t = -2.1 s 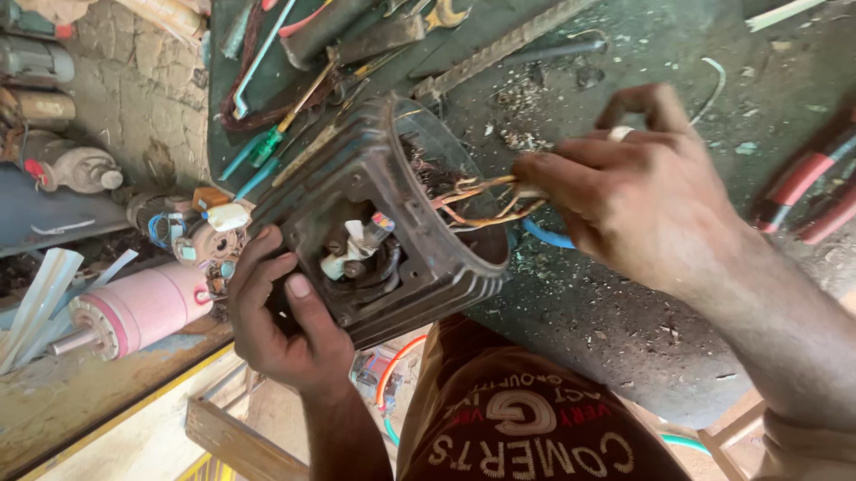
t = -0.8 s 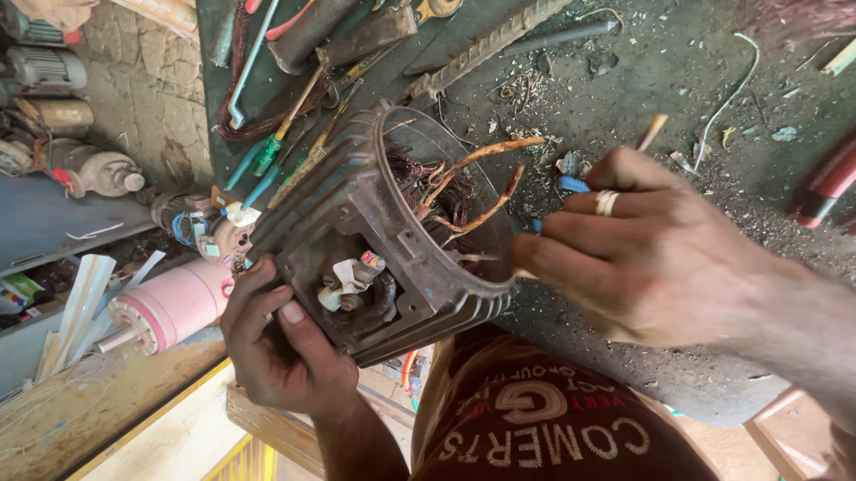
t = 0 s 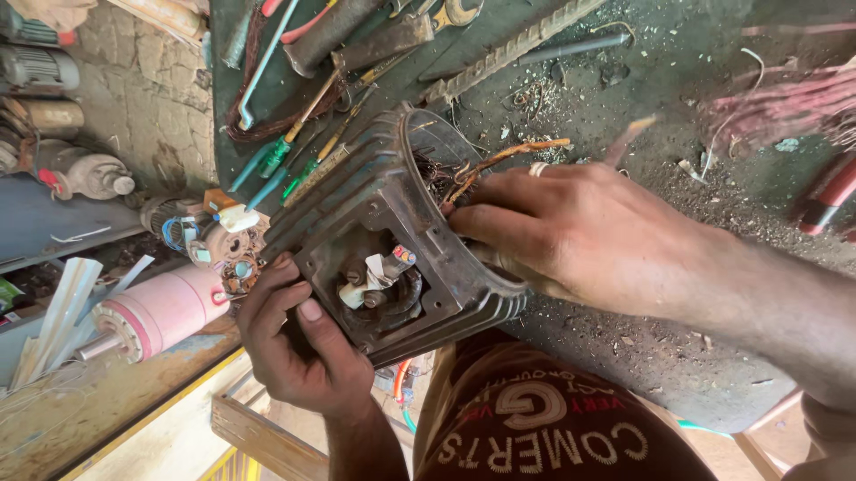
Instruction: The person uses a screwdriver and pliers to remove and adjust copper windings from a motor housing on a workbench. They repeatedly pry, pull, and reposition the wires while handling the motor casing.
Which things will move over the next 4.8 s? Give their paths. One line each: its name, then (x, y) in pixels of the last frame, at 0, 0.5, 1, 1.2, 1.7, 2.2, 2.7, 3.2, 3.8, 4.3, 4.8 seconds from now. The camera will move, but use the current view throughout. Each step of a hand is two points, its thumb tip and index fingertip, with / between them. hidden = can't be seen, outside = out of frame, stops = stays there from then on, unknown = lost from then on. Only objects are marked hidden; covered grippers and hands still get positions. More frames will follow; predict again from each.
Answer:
dark finned motor housing: (395, 240) (396, 241) (411, 251) (419, 247) (402, 259) (400, 257) (192, 321) (357, 369) (223, 412) hidden hidden
bundle of copper winding strands with frayed end: hidden hidden hidden hidden hidden hidden (315, 257) (392, 305) (353, 329) (348, 278) (348, 278)
left hand: (303, 299)/(300, 286) (291, 310)/(288, 302) (293, 310)/(299, 303) (292, 312)/(299, 306) (281, 335)/(282, 323) (288, 336)/(286, 325) (224, 402)/(175, 400) (174, 321)/(175, 316) (175, 266)/(170, 255) (77, 280)/(64, 277) (17, 123)/(11, 117)
right hand: (499, 248)/(470, 219) (542, 260)/(497, 257) (568, 267)/(543, 266) (608, 339)/(608, 311) (632, 351)/(629, 299) (620, 346)/(636, 319) (587, 414)/(648, 378) outside/(412, 385) outside unknown

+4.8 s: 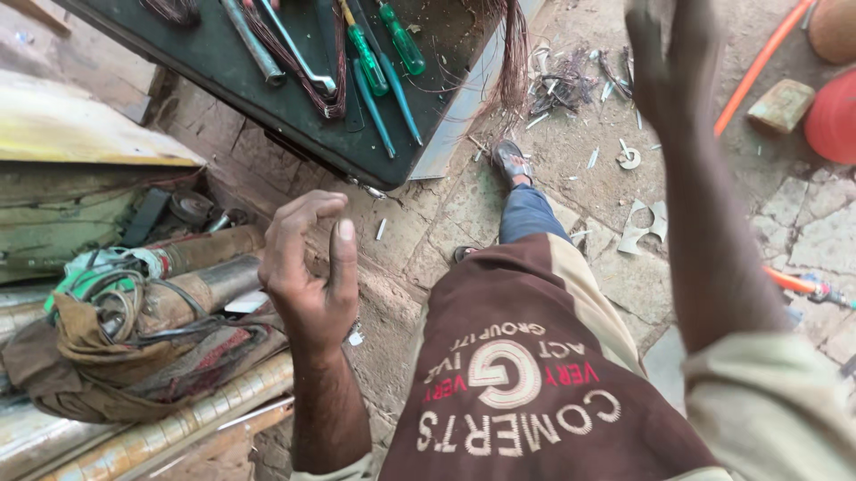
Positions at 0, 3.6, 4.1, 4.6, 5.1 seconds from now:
bundle of copper winding strands with frayed end: (514, 53) (514, 53) outside (456, 27) (458, 90)
right hand: (630, 21)/(639, 13) (506, 40)/(519, 1) (457, 50)/(456, 3) (449, 57)/(455, 2) (430, 79)/(450, 45)

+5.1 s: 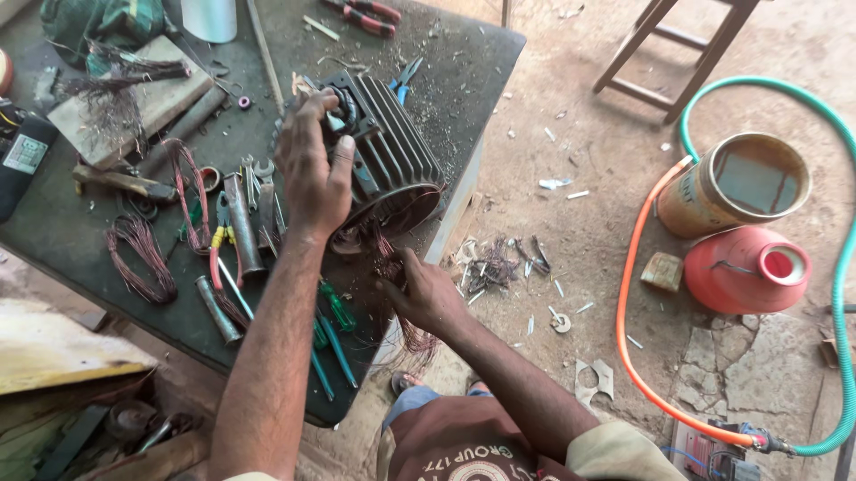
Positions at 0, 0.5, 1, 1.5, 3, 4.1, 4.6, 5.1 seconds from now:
bundle of copper winding strands with frayed end: (401, 294) (403, 283) (430, 301) (432, 294) (431, 303) (455, 291) (419, 258) (437, 280)
left hand: (347, 142)/(330, 101) (357, 140)/(343, 106) (353, 133)/(341, 99) (366, 124)/(353, 94) (353, 150)/(346, 126) stops
right hand: (380, 286)/(394, 258) (382, 285)/(409, 260) (404, 273)/(414, 258) (410, 269)/(413, 243) (394, 259)/(403, 256) (415, 259)/(422, 241) (413, 256)/(429, 222) (429, 250)/(447, 228)

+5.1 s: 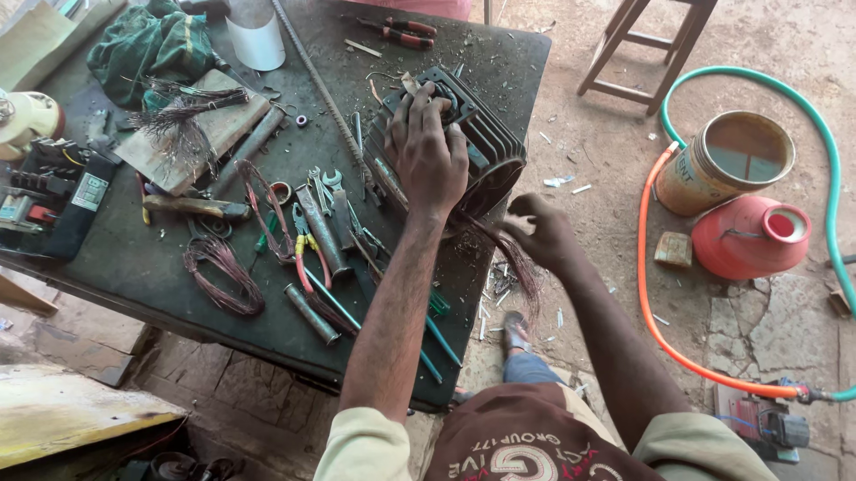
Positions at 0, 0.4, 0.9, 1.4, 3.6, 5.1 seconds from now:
dark finned motor housing: (457, 147) (466, 137) (472, 89) (469, 33) (446, 80) (375, 124)
bundle of copper winding strands with frayed end: (511, 254) (520, 243) (522, 213) (540, 154) (540, 131) (531, 117)
left hand: (451, 125)/(446, 105) (431, 127)/(425, 105) (420, 140)/(383, 103) (432, 108)/(386, 74) unknown
right hand: (500, 227)/(513, 207) (495, 186)/(517, 130) (513, 144)/(516, 102) (505, 108)/(505, 76) (477, 75)/(475, 41) (414, 160)/(386, 143)

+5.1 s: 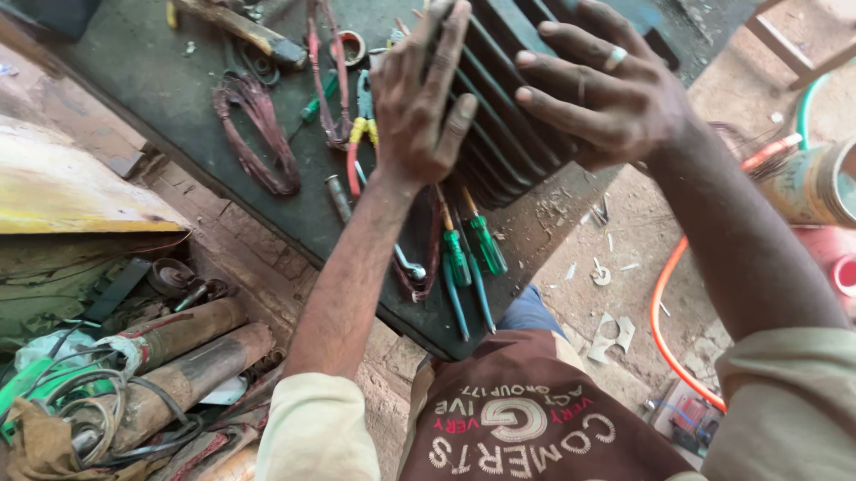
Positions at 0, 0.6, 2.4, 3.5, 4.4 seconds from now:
dark finned motor housing: (535, 94) (624, 87) (668, 349) stops
bundle of copper winding strands with frayed end: (736, 144) (686, 173) (700, 242) stops
left hand: (468, 90)/(449, 12) (503, 77)/outside (533, 168)/(529, 148) (481, 304)/(472, 286) (482, 305)/(470, 290)
right hand: (536, 117)/(518, 94) outside/(627, 10) (564, 330)/(565, 308) (463, 282)/(471, 257) (410, 277)/(411, 229)

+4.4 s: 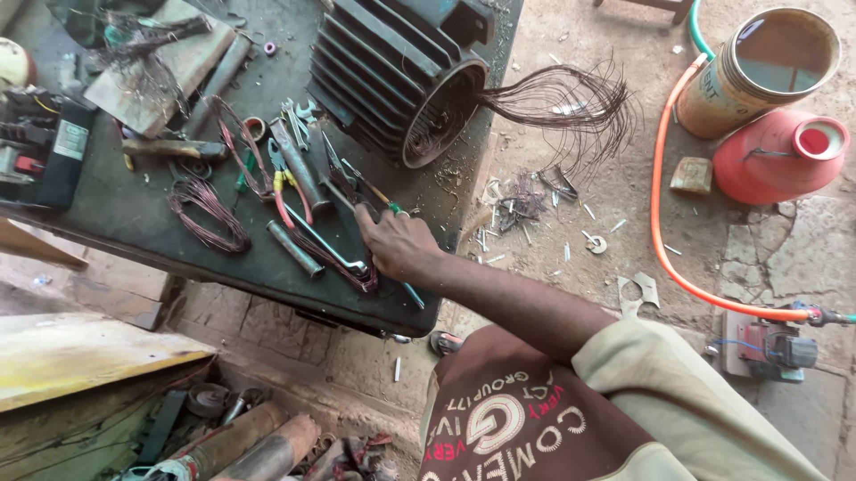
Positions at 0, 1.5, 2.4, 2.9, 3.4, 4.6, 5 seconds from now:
dark finned motor housing: (399, 77) (399, 77) (468, 59) (452, 55) (432, 78) (453, 65) (446, 62)
green-handled screwdriver: hidden (509, 248) (476, 229) (438, 226) (423, 225) (413, 211) (454, 203)
left hand: (401, 210)/(376, 192) (328, 178)/(358, 191) (453, 56)/outside (481, 57)/outside (478, 58)/(453, 15) (475, 61)/outside (468, 61)/outside
right hand: (380, 248)/(364, 208) (503, 269)/(511, 243) (490, 241)/(485, 218) (432, 247)/(445, 217) (411, 239)/(431, 215) (402, 225)/(415, 210) (451, 226)/(460, 200)

